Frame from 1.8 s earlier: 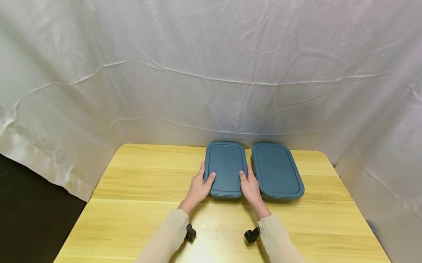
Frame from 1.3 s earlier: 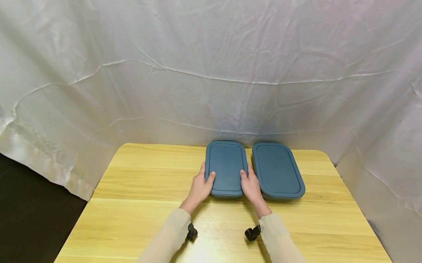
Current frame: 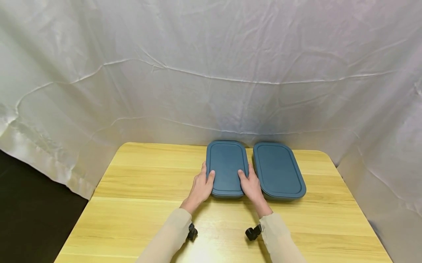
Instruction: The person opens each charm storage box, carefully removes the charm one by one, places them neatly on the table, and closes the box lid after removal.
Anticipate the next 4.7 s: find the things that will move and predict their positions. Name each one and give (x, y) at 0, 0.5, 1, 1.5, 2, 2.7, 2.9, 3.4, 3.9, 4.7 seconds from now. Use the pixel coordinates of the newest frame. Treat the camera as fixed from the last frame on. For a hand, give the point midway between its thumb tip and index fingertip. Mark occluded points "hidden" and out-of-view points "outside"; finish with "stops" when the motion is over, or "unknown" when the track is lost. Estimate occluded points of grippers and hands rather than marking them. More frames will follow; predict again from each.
blue plastic box lid: (228, 168) (227, 167) (227, 166) (227, 165) (226, 163) (220, 162) (217, 162) (214, 163) (211, 165) (208, 169)
left hand: (210, 165) (210, 164) (210, 163) (209, 161) (208, 160) (203, 162) (201, 163) unknown
right hand: (246, 166) (246, 165) (248, 163) (249, 161) (248, 159) (241, 155) (239, 155) (233, 153) (227, 154) (220, 156)

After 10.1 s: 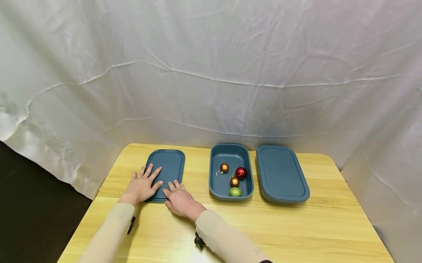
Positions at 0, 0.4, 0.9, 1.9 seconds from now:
blue plastic box lid: (164, 175) (154, 172) (150, 171) (150, 172)
left hand: (164, 174) (154, 172) unknown
right hand: (166, 196) (156, 192) (151, 191) (154, 187)

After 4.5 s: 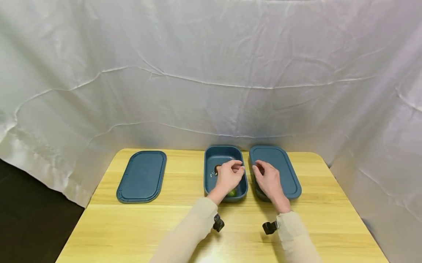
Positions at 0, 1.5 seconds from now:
left hand: (245, 165) (257, 170)
right hand: (256, 164) (294, 169)

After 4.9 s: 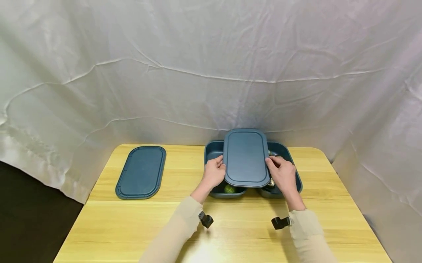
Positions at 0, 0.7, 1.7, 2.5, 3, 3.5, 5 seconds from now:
blue plastic box lid: (246, 158) (227, 158) (208, 163) (206, 167) (204, 172) (201, 175) (185, 170)
left hand: (225, 158) (206, 162) (193, 172) (191, 174) (206, 152) (209, 145) (182, 144)
right hand: (269, 157) (249, 157) (225, 156) (219, 159) (215, 161) (208, 160) (184, 193)

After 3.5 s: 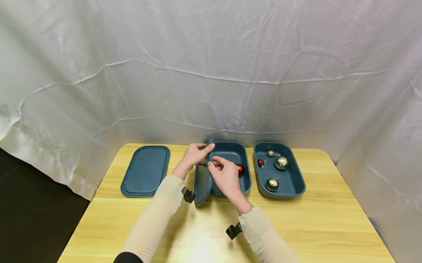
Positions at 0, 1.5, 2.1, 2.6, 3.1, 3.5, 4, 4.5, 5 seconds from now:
blue plastic box lid: (204, 175) (188, 170) (184, 174) (183, 179) stops
left hand: (213, 145) (186, 144) (173, 152) (168, 160) (168, 166) (170, 173) (177, 178) (186, 187) (185, 185)
right hand: (211, 159) (187, 192) (185, 199) (186, 201) (188, 202) (188, 203) (189, 204) (187, 201) (188, 198)

